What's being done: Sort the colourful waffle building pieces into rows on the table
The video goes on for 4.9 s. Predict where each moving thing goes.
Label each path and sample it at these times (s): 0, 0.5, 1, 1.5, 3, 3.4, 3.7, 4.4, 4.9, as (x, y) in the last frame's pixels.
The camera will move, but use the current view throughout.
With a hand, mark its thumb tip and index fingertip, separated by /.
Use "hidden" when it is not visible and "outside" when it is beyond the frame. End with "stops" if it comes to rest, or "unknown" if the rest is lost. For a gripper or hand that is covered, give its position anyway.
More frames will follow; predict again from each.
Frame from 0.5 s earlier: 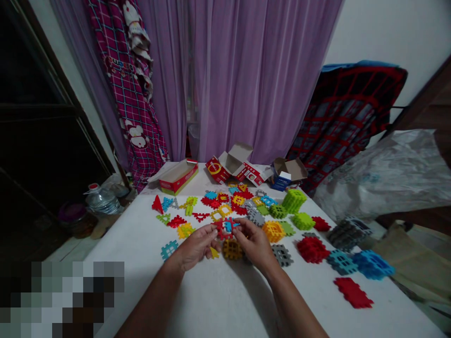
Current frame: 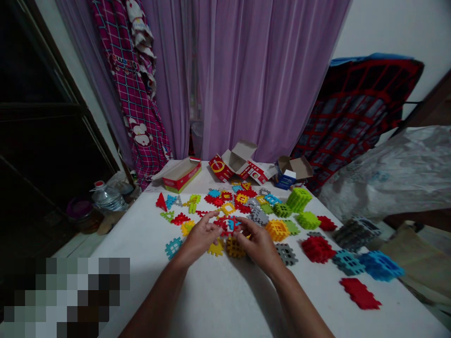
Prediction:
light blue solid waffle piece: (214, 193) (214, 193) (214, 193) (214, 193) (217, 192) (206, 203) (202, 209) stops
red solid waffle piece: (210, 199) (210, 199) (210, 199) (210, 199) (210, 199) (210, 199) (212, 197) (218, 216) (227, 224)
left hand: (225, 231)/(221, 215) (215, 233)/(216, 215) (214, 233)/(216, 220) (213, 234)/(215, 222) (217, 198)/(213, 194) (201, 206)/(202, 193) (211, 202)/(208, 197) (213, 217)/(211, 218) (219, 226)/(223, 224)
right hand: (235, 232)/(232, 219) (241, 227)/(239, 216) (265, 216)/(261, 213) (265, 216)/(261, 213) (278, 215)/(273, 212) (277, 214)/(271, 211) (277, 214)/(271, 211) (243, 226)/(238, 219) (237, 226)/(233, 223)

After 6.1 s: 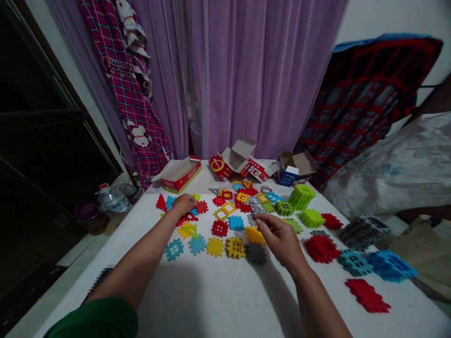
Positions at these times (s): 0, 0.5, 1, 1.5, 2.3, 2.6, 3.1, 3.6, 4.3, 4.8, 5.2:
red four-pane waffle piece: (218, 201) (218, 201) (218, 201) (218, 201) (218, 201) (218, 201) (222, 202) (222, 196) (232, 222) (229, 227) (217, 224)
left hand: (196, 205)/(197, 206) (201, 206)/(203, 206) (219, 205)/(217, 201) (218, 204)/(217, 202) (220, 198)/(216, 199) (207, 192)/(202, 190) (219, 205)/(219, 205) (216, 195)/(217, 199) (226, 228)/(224, 215) (221, 237)/(219, 219) (209, 230)/(210, 214)
right hand: (257, 220)/(252, 219) (263, 219)/(258, 217) (264, 218)/(259, 217) (267, 217)/(261, 216) (268, 217)/(262, 216) (268, 217)/(262, 216) (268, 216)/(262, 216) (263, 217)/(258, 217) (238, 226)/(238, 224) (237, 229)/(237, 227) (277, 215)/(276, 213)

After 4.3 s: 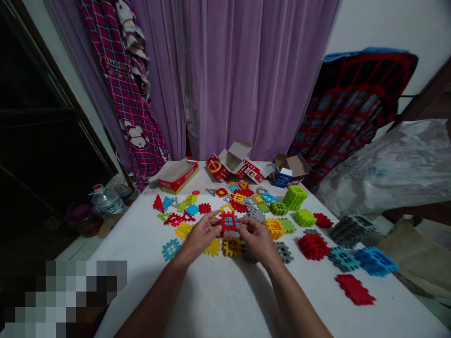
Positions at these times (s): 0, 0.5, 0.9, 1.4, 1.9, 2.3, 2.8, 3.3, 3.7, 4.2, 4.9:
red four-pane waffle piece: (228, 222) (225, 226) (214, 224) (217, 226) stops
left hand: (223, 227)/(221, 215) (218, 236)/(216, 219) (206, 230)/(207, 214) (210, 235)/(213, 221) (212, 237)/(212, 222) (213, 237)/(215, 217) (212, 237)/(214, 222) (215, 239)/(216, 221) (213, 238)/(215, 221) (209, 238)/(207, 229) (203, 237)/(210, 232)
right hand: (235, 225)/(235, 224) (233, 228)/(234, 227) (272, 214)/(271, 212) (273, 213)/(272, 212) (272, 213)/(271, 213) (272, 214)/(270, 213) (274, 213)/(271, 212) (273, 213)/(271, 213) (272, 213)/(271, 213) (271, 215)/(269, 215) (229, 226)/(229, 230)

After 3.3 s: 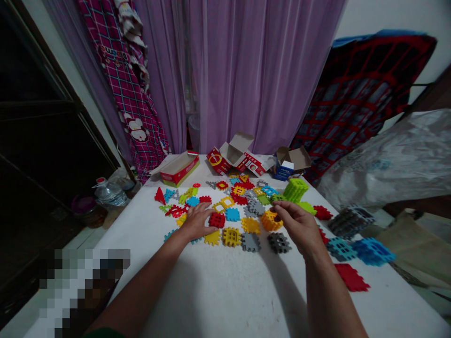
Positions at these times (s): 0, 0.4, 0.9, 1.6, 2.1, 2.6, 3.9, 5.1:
red waffle piece with round hole: (222, 185) (222, 185) (222, 185) (222, 185) (222, 185) (222, 185) (222, 185) (204, 203)
left hand: (215, 230)/(216, 213) (213, 229)/(215, 213) (209, 229)/(207, 220) (203, 228)/(210, 224) (206, 227)/(210, 223) (216, 231)/(217, 205) (222, 198)/(225, 197) (200, 209)/(199, 208)
right hand: (272, 205)/(270, 204) (271, 204)/(270, 204) (270, 206)/(268, 207) (228, 217)/(229, 221) (242, 223)/(240, 226) (248, 256)/(243, 260) (281, 238)/(276, 237) (270, 244)/(266, 240)

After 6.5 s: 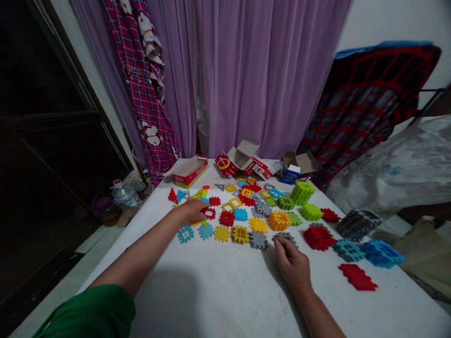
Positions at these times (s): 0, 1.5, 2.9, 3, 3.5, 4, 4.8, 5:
red waffle piece with round hole: (209, 213) (227, 215) stops
yellow four-pane waffle piece: (247, 192) (247, 192) (247, 192) (247, 192) (247, 192) (247, 191) (229, 188) (224, 194)
left hand: (205, 217)/(209, 209) (230, 220)/(222, 219) (226, 223)/(228, 220) (226, 223)/(228, 219) (225, 209)/(225, 206) (242, 193)/(246, 193) (227, 191)/(227, 189) (223, 196)/(223, 190)
right hand: (275, 243)/(272, 241) (275, 242)/(271, 240) (276, 241)/(272, 241) (277, 241)/(272, 240) (281, 239)/(277, 238) (282, 237)/(277, 235) (281, 238)/(276, 237) (279, 239)/(275, 238)

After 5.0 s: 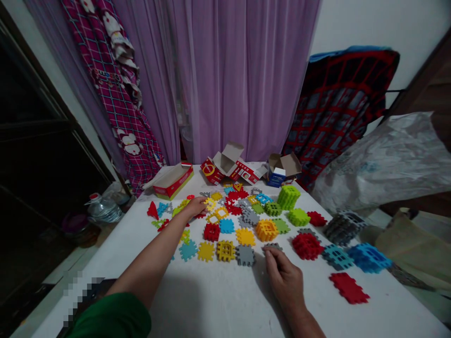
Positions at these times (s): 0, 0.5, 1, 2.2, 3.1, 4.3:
yellow four-pane waffle piece: (209, 204) (209, 209) (210, 206) (254, 237) (264, 239) (252, 259)
left hand: (209, 206)/(209, 199) (203, 214)/(209, 205) (208, 213)/(209, 205) (251, 248)/(252, 218) (259, 252)/(256, 229) (255, 246)/(251, 243)
right hand: (267, 254)/(263, 252) (265, 256)/(261, 252) (267, 254)/(262, 252) (267, 248)/(263, 247) (274, 246)/(271, 255) (264, 263)/(257, 251)

